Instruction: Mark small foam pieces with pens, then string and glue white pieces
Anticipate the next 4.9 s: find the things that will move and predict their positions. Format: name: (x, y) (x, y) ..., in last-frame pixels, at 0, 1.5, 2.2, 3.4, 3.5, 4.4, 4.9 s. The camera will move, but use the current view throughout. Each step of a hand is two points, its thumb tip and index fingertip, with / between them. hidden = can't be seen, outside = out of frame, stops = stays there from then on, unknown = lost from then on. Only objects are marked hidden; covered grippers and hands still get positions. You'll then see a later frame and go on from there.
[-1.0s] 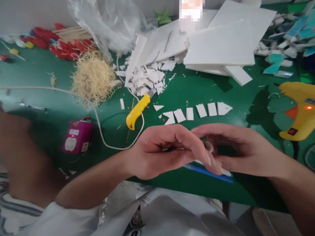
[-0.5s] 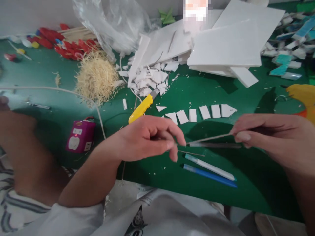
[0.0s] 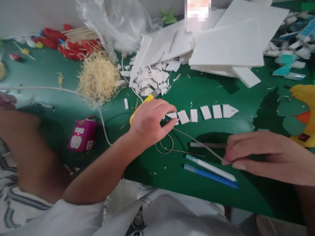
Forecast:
long piece of twine: (181, 132) (189, 122) (188, 121) (182, 115) (183, 115) (180, 118) (179, 117)
left hand: (175, 117)/(173, 115) (186, 122)/(186, 128) (184, 121)/(184, 125) (170, 115)/(179, 117) (169, 115)/(179, 116) (165, 119)/(174, 120) (164, 118)/(172, 120)
right hand: (230, 162)/(223, 167) (232, 117)/(232, 116) (230, 118)/(226, 119) (235, 108)/(228, 108) (234, 110)/(227, 111) (230, 112)/(224, 114) (229, 111)/(224, 115)

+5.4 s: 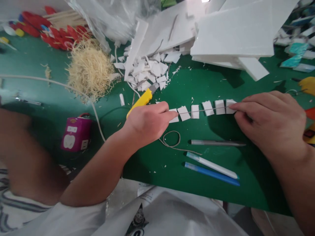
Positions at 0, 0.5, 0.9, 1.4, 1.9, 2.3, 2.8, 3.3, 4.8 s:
long piece of twine: (180, 114) (181, 118) (193, 132) (204, 147) (175, 135) (171, 134) (172, 133) (174, 136) (199, 126)
yellow utility knife: (142, 101) (142, 101) (142, 101) (142, 101) (142, 102) (143, 102) (165, 96) (176, 104) (191, 142)
left hand: (164, 116)/(170, 118) (172, 117)/(177, 115) (182, 132)/(190, 135) (197, 148)/(199, 147) (183, 125)/(177, 118) (145, 110)/(141, 107) (162, 102)/(171, 97) (182, 124)/(185, 97) (188, 160)/(196, 143)
right hand: (235, 106)/(229, 110) (251, 115)/(242, 118) (250, 130)/(243, 135) (208, 155)/(202, 142) (211, 141)/(206, 146) (214, 139)/(210, 145) (214, 137)/(212, 143) (215, 136)/(213, 141) (229, 132)/(226, 117)

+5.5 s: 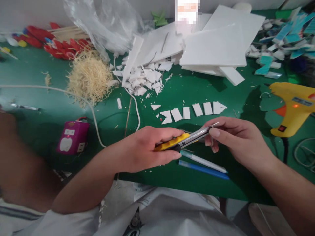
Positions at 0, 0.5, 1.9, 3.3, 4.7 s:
long piece of twine: (213, 125) (208, 133) (205, 129) (205, 133) (183, 127)
yellow utility knife: (181, 140) (184, 139) (183, 134) (183, 139) (183, 115)
left hand: (179, 156)/(187, 141) (178, 152)/(184, 142) (184, 145)/(179, 147) (183, 150)/(181, 147) (178, 126)/(178, 124)
right hand: (209, 131)/(203, 131) (204, 134)/(211, 138) (213, 122)/(218, 127) (215, 126)/(206, 132) (235, 114)/(232, 119)

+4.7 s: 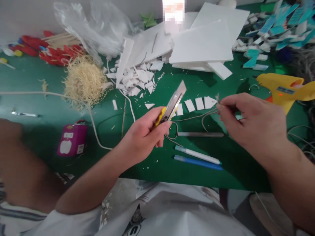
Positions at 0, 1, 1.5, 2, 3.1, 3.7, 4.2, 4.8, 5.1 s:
long piece of twine: (176, 123) (173, 123) (173, 123) (176, 126) (195, 159) (182, 153) stops
short piece of twine: (207, 115) (202, 121) (201, 121) (211, 128) (229, 120) (239, 124) (235, 119) (230, 120) (209, 133)
yellow utility knife: (168, 110) (162, 109) (129, 87) (131, 103) stops
small white foam rectangle: (180, 110) (180, 110) (180, 110) (180, 110) (180, 110) (180, 110) (168, 112) stops
left hand: (167, 121)/(168, 119) (166, 124)/(166, 113) (133, 107)/(131, 80) (168, 120)/(171, 110) (186, 159)/(177, 164) (168, 117)/(164, 106) (171, 117)/(171, 102) (180, 116)/(179, 103) (205, 147)/(208, 127)
right hand: (222, 106)/(220, 111) (211, 112)/(210, 115) (207, 114)/(209, 116) (217, 123)/(221, 124) (250, 96)/(246, 104) (271, 97)/(266, 101) (257, 96)/(252, 101) (250, 100)/(245, 104) (228, 121)/(227, 121)

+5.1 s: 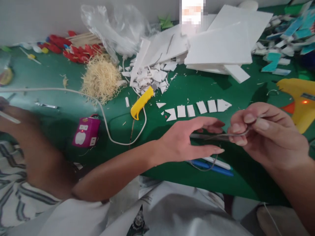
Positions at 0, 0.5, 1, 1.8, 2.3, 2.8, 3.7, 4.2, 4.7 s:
short piece of twine: (229, 135) (217, 112) (220, 148) (209, 130) (194, 123) (197, 116) (220, 96) (245, 120) (251, 128)
yellow hot glue gun: (301, 96) (301, 96) (301, 96) (301, 96) (301, 96) (297, 92) (288, 83) (287, 59) hidden
left hand: (220, 150)/(224, 130) (194, 118)/(196, 119) (217, 149)/(221, 132) (202, 134)/(199, 136) (190, 127)/(189, 128) (191, 118)/(194, 120) (213, 97)/(214, 100) (240, 121)/(239, 126) (245, 129)/(247, 136)
right hand: (253, 123)/(250, 124) (237, 105)/(247, 105) (223, 143)/(224, 147) (220, 130)/(222, 131) unknown

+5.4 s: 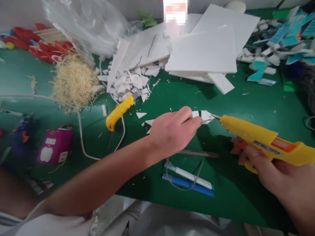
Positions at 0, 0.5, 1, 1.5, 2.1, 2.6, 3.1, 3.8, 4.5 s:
short piece of twine: (204, 122) (201, 116) (194, 111) (190, 105) (199, 108) (201, 109) (200, 109) (201, 113) (201, 115)
yellow hot glue gun: (264, 141) (246, 129) (239, 125) (263, 123) (232, 128) (226, 127) (227, 129) (224, 128) (224, 129)
left hand: (196, 123)/(192, 126) (190, 114)/(188, 118) (185, 112)/(184, 115) (186, 106)/(181, 107) (192, 111)/(192, 110) (191, 112)/(189, 115) (192, 113)/(190, 116) (189, 114)/(187, 119) (190, 115)/(187, 120)
right hand: (256, 155)/(251, 145) (240, 146)/(234, 146) (240, 147)/(235, 148) (265, 154)/(257, 153) (237, 146)/(235, 149) (232, 144)/(234, 147) (233, 146)/(232, 143) (235, 146)/(236, 150) (232, 147)/(230, 146)

